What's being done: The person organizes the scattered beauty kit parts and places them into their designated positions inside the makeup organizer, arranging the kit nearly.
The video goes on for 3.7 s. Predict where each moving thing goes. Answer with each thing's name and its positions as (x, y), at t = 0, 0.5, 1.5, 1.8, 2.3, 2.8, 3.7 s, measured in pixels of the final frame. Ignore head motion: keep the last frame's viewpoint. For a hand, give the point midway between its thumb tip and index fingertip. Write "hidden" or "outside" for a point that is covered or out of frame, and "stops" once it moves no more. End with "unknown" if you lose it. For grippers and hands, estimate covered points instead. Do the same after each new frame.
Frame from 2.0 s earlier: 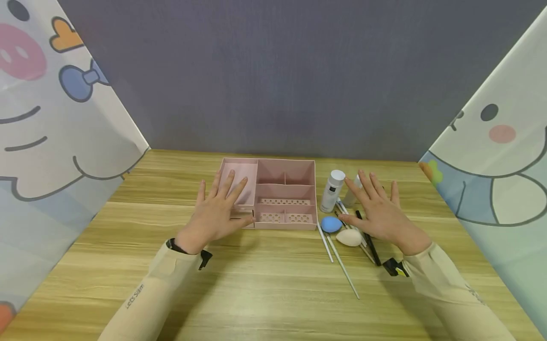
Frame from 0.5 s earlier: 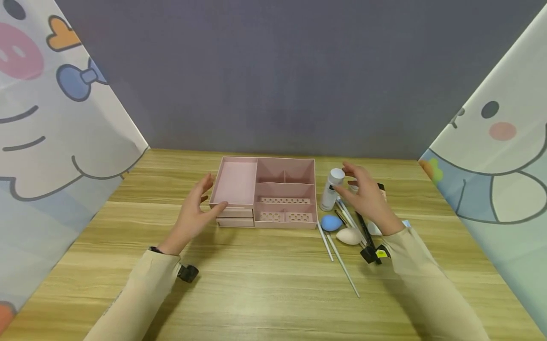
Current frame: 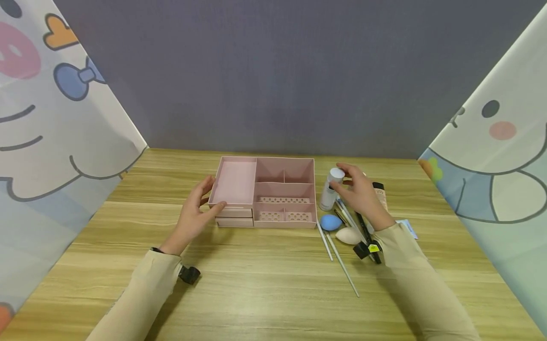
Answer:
large white bottle with black label: (332, 189) (331, 190) (333, 180) (334, 174) (330, 162) (320, 156) (296, 151)
right hand: (338, 174) (337, 175) (340, 164) (341, 156) (336, 142) (324, 134) (298, 128)

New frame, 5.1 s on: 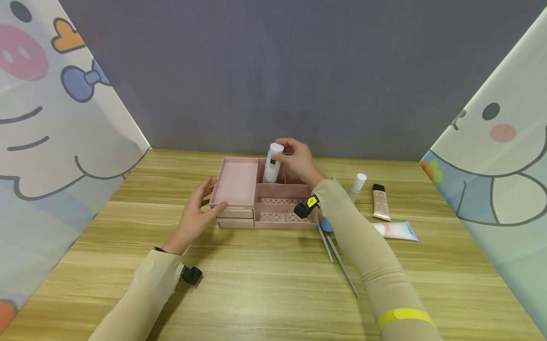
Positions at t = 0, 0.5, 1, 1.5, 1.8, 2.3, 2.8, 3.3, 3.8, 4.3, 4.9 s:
right hand: (272, 147) (266, 160) (262, 160) (262, 161) (263, 159) (271, 152) (294, 147) (320, 145) (343, 150) (359, 160) (362, 173)

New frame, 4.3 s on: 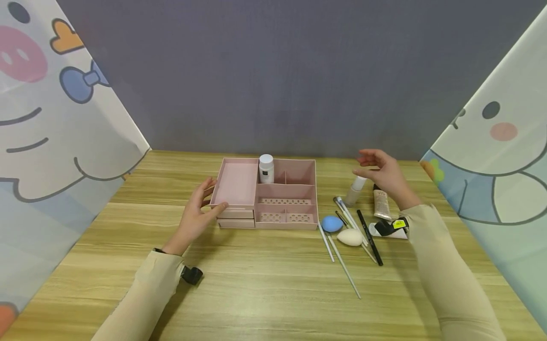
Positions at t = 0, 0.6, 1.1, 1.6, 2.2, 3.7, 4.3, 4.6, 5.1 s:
slim frosted bottle with white cap: (356, 190) (356, 190) (355, 188) (354, 188) (357, 182) (341, 158) (326, 156) (318, 157) (303, 158)
right hand: (360, 159) (363, 173) (364, 178) (364, 178) (369, 171) (353, 143) (336, 141) (326, 143) (310, 143)

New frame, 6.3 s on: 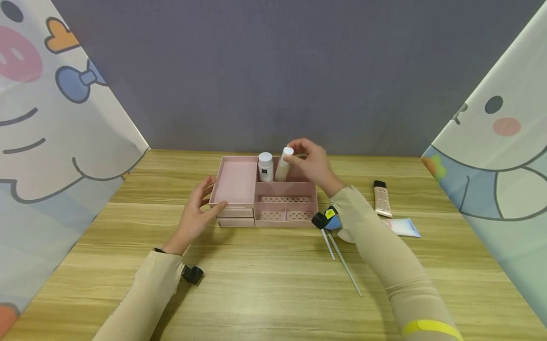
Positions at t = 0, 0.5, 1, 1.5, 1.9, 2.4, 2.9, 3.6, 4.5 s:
right hand: (286, 152) (283, 157) (280, 160) (278, 167) (278, 167) (279, 165) (293, 157) (329, 156) (370, 172)

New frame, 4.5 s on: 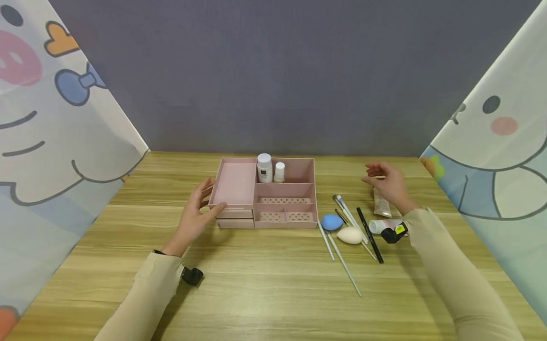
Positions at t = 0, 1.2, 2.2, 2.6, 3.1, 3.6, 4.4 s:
beige BB cream tube with black cap: (381, 203) (380, 201) (368, 198) (367, 197) (366, 195) (371, 195) (370, 189)
right hand: (369, 172) (389, 201) (373, 201) (374, 200) (375, 198) (376, 197) (375, 188)

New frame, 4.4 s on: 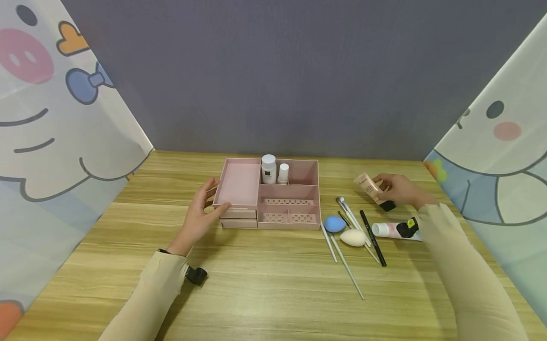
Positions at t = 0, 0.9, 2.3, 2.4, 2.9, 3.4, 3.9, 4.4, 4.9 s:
beige BB cream tube with black cap: (374, 191) (363, 181) (340, 168) (338, 167) (329, 162) (316, 160) (304, 163) (297, 165) (293, 167)
right hand: (379, 191) (370, 182) (347, 169) (345, 168) (334, 164) (320, 162) (309, 164) (301, 166) (296, 168)

